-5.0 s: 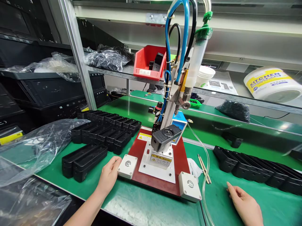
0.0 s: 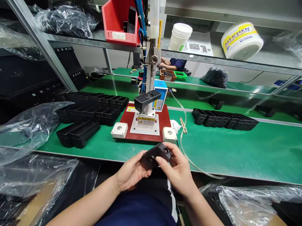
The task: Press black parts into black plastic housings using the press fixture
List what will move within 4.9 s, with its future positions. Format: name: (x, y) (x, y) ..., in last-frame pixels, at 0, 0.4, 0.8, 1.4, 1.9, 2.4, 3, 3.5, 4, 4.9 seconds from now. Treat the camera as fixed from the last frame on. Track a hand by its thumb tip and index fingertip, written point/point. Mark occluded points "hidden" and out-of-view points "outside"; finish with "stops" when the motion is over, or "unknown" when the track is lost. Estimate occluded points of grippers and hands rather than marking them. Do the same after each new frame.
black oblong plastic housing: (155, 156) (153, 155) (154, 153) (158, 139) (147, 94) (150, 92) (148, 92) (148, 92) (150, 97) (150, 140)
left hand: (145, 151)/(152, 155) (139, 150)/(154, 160) (140, 152)/(147, 153) (154, 149)/(153, 135) (146, 96)/(143, 94) (144, 92)/(144, 98) (144, 94)/(145, 99) (148, 97)/(142, 90) (147, 102)/(141, 96) (144, 156)/(134, 122)
right hand: (158, 156)/(160, 146) (164, 144)/(161, 143) (165, 145)/(161, 142) (168, 125)/(165, 125) (155, 77)/(152, 87) (155, 78)/(149, 86) (157, 80)/(150, 87) (163, 77)/(153, 84) (169, 80)/(158, 89) (178, 126)/(162, 123)

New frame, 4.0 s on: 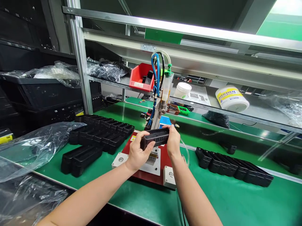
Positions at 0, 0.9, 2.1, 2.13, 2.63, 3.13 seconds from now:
black ribbed plastic bracket: (156, 142) hidden hidden hidden hidden (141, 198)
black oblong plastic housing: (155, 137) (151, 185) (144, 199) (143, 199) (143, 200) (140, 188)
left hand: (153, 143)/(148, 136) (143, 206)/(139, 161) (140, 205)/(139, 186) (140, 205)/(139, 186) (140, 205)/(139, 187) (129, 181)/(133, 177)
right hand: (172, 126)/(162, 130) (179, 173)/(164, 166) (157, 180)/(153, 182) (159, 179)/(154, 182) (151, 182)/(152, 185) (170, 178)/(156, 173)

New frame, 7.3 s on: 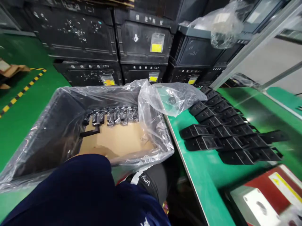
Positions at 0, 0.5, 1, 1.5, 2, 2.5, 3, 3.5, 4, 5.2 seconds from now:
black ribbed plastic bracket: hidden hidden (160, 167) outside outside outside outside hidden outside hidden

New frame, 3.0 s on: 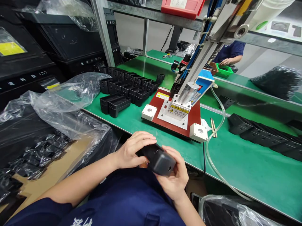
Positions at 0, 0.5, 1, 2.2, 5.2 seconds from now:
black ribbed plastic bracket: (158, 159) (160, 155) (159, 149) (195, 84) (193, 87)
left hand: (152, 159)/(158, 143) (165, 173)/(166, 152) (165, 161)/(160, 146) (185, 71)/(190, 74) (116, 74)/(122, 79)
right hand: (155, 168)/(167, 151) (172, 156)/(159, 156) (166, 161)/(154, 155) (198, 87)/(201, 82) (234, 154)/(231, 155)

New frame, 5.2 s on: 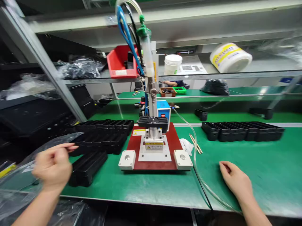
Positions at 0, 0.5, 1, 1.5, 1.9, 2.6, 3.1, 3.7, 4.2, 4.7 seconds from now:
left hand: (70, 145)/(80, 145) (157, 119)/(154, 121) (157, 129)/(160, 120) (155, 128)/(157, 120) (157, 130)/(159, 118) (131, 167)/(135, 158) (128, 165)/(128, 157) (130, 163)/(130, 157) (125, 161)/(126, 154) (125, 161)/(126, 155)
right hand: (220, 165)/(219, 165) (219, 163)/(218, 164) (219, 164)/(218, 165) (219, 164)/(218, 165) (219, 164)/(218, 165) (217, 165)/(214, 162) (185, 171)/(184, 157) (178, 167)/(179, 157) unknown

